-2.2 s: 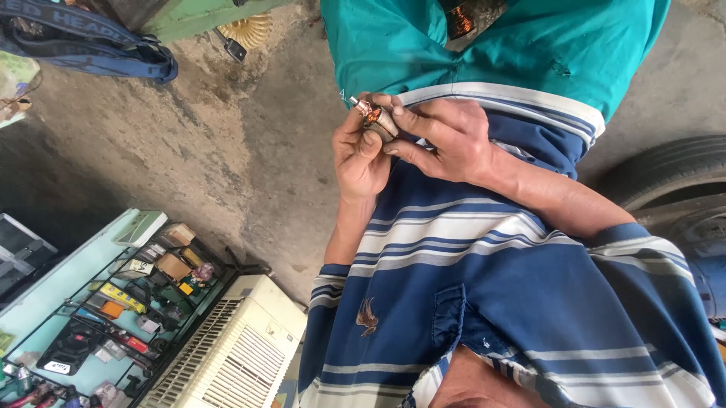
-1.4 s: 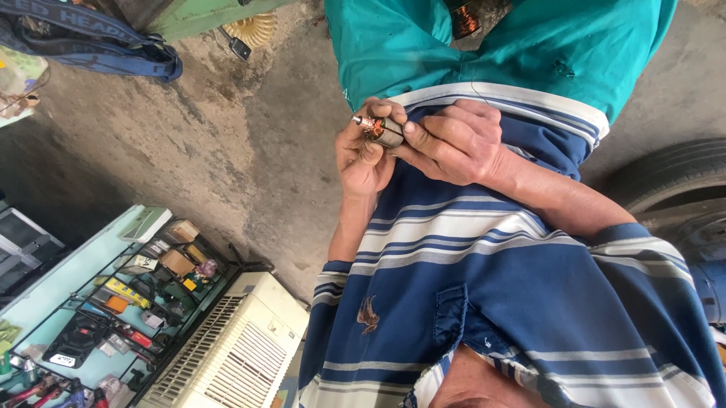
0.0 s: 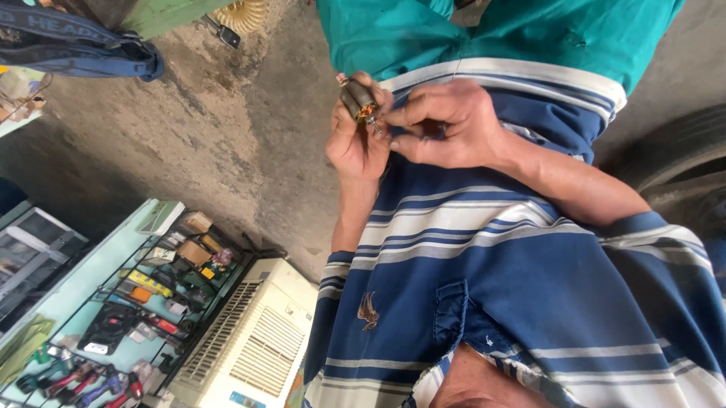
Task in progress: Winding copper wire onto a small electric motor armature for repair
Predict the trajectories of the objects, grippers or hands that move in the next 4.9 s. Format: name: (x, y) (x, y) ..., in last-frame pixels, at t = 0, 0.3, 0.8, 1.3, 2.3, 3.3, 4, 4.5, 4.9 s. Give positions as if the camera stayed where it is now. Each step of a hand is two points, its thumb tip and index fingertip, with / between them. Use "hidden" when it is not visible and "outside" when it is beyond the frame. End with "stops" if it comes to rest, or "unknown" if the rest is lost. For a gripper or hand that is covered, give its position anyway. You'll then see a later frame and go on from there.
small motor armature: (358, 100) (362, 99) (373, 95) (398, 119) (402, 113) (402, 113) (408, 114) (399, 111) (395, 110)
thin copper wire: (478, 64) (481, 62) (486, 58) hidden hidden hidden hidden (409, 102) (405, 105)
left hand: (342, 106)/(364, 82) (342, 101)/(372, 82) (377, 86)/(381, 88) (397, 97)/(401, 106) (398, 101)/(398, 115) (413, 125)/(408, 104) (412, 128)/(407, 106) (389, 102)/(408, 103) (395, 111)/(406, 107)
right hand: (388, 142)/(386, 120) (400, 125)/(394, 124) (409, 95)/(398, 108) (402, 99)/(405, 98) (406, 97)/(406, 99) (414, 94)/(417, 95) (422, 98)/(432, 89) (418, 100)/(415, 90) (417, 104)/(408, 105)

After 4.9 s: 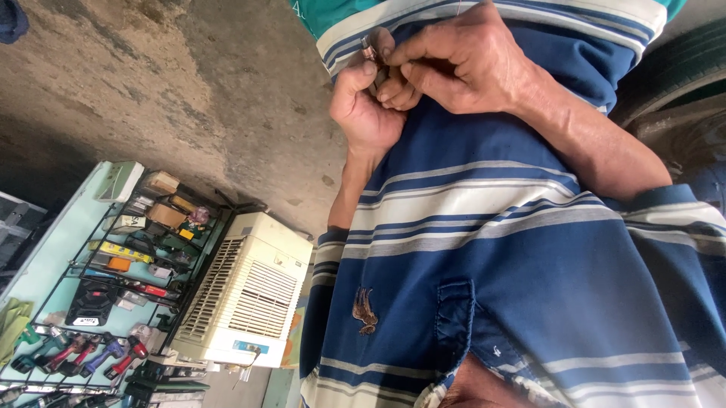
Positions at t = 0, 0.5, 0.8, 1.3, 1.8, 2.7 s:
left hand: (373, 68)/(387, 60) (348, 70)/(382, 62) (381, 83)/(381, 59) (368, 73)/(382, 56) (356, 72)/(374, 59) (356, 51)/(372, 37)
right hand: (403, 60)/(391, 61) (408, 64)/(390, 68) (408, 61)/(390, 72) (405, 61)/(400, 71) (415, 71)/(393, 72) (400, 70)/(397, 62)

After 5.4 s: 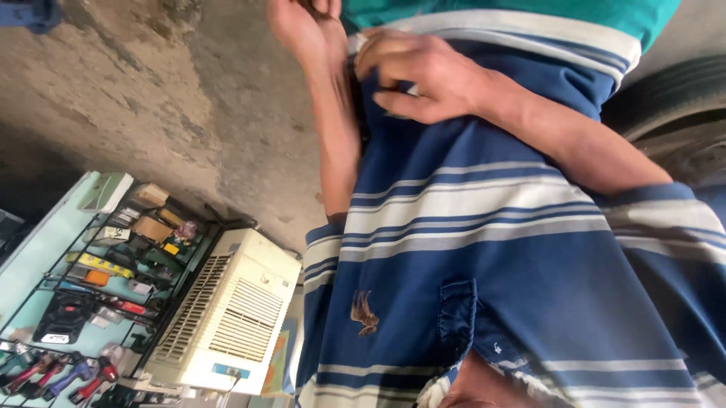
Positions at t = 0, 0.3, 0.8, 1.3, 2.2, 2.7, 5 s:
small motor armature: hidden (306, 12) (345, 18) (360, 28) (353, 42) (370, 32) (395, 66)
left hand: outside (297, 21)/(297, 3) (360, 22)/(330, 8) (350, 41)/outside (349, 64)/(340, 22) (367, 39)/outside (393, 85)/(394, 43)
right hand: (374, 94)/(396, 90) (405, 44)/(407, 7) (384, 34)/(379, 15) (387, 41)/(390, 31) (389, 45)/(390, 36) (397, 26)/(391, 46) (422, 45)/(412, 50)

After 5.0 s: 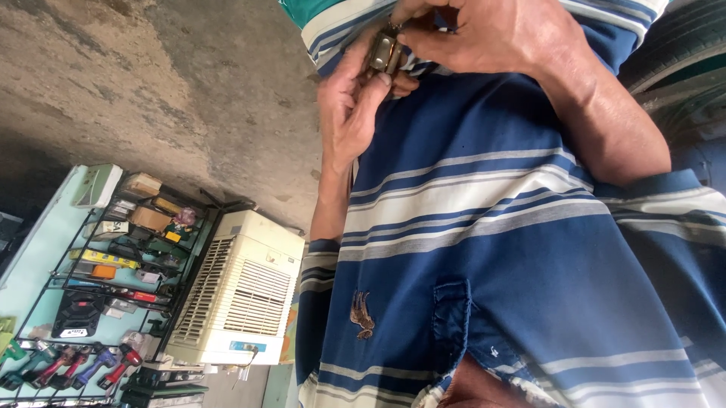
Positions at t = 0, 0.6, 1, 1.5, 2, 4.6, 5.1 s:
small motor armature: (385, 52) (386, 63) (387, 60) (393, 68) (392, 82) outside outside
thin copper wire: hidden hidden hidden (404, 51) hidden outside hidden
left hand: (385, 73)/(382, 25) (392, 84)/(382, 34) (408, 77)/(383, 43) (394, 81)/(389, 62) (384, 88)/(392, 68) outside outside
right hand: (414, 26)/(403, 32) (403, 34)/(404, 40) (403, 30)/(404, 9) (413, 40)/(398, 21) (409, 54)/(397, 31) unknown

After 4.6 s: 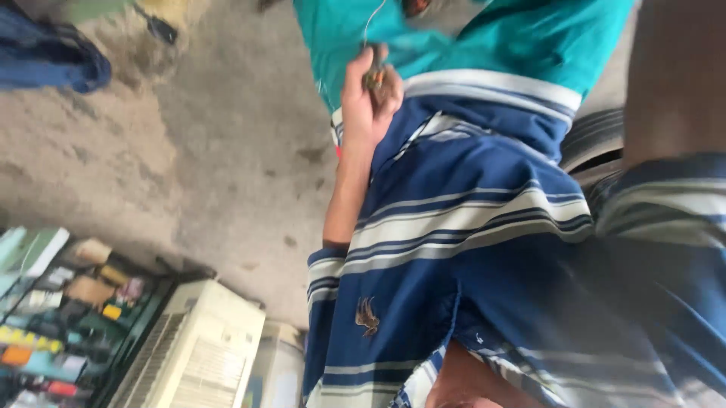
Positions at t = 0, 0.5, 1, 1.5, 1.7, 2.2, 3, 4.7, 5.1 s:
small motor armature: (373, 68) (397, 39) (423, 44) (419, 54) (420, 54) (421, 61) (424, 69) (438, 60) (420, 63)
small wooden stick: hidden (471, 31) (446, 61) (430, 71) (433, 70) (431, 74) (441, 78) (435, 69) (442, 74)
left hand: (369, 51)/(386, 56) (393, 15)/(407, 38) (420, 17)/(424, 45) (416, 27)/(426, 54) (416, 25)/(423, 59) (429, 39)/(419, 70) (425, 45)/(423, 69) (430, 37)/(412, 57) (421, 37)/(415, 58)

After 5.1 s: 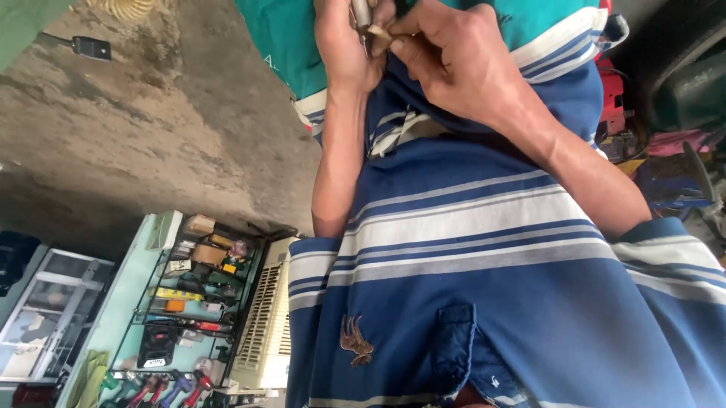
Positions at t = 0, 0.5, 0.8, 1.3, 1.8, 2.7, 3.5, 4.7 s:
small motor armature: (361, 15) (366, 25) (368, 26) (326, 24) (332, 40) (336, 37) (338, 25) (364, 24)
small wooden stick: (380, 33) (377, 42) (378, 41) (385, 42) (359, 62) (356, 60) (356, 46) hidden
left hand: outside/(353, 9) outside/(359, 30) outside/(351, 33) outside/(336, 22) (326, 0)/(343, 37) outside/(348, 32) outside/(344, 22) outside/(348, 27)
right hand: (397, 36)/(399, 38) (395, 39)/(395, 54) (400, 38)/(407, 59) (388, 63)/(393, 44) (371, 70)/(371, 53) (372, 58)/(373, 48) (370, 51)/(369, 42) (399, 51)/(386, 41)

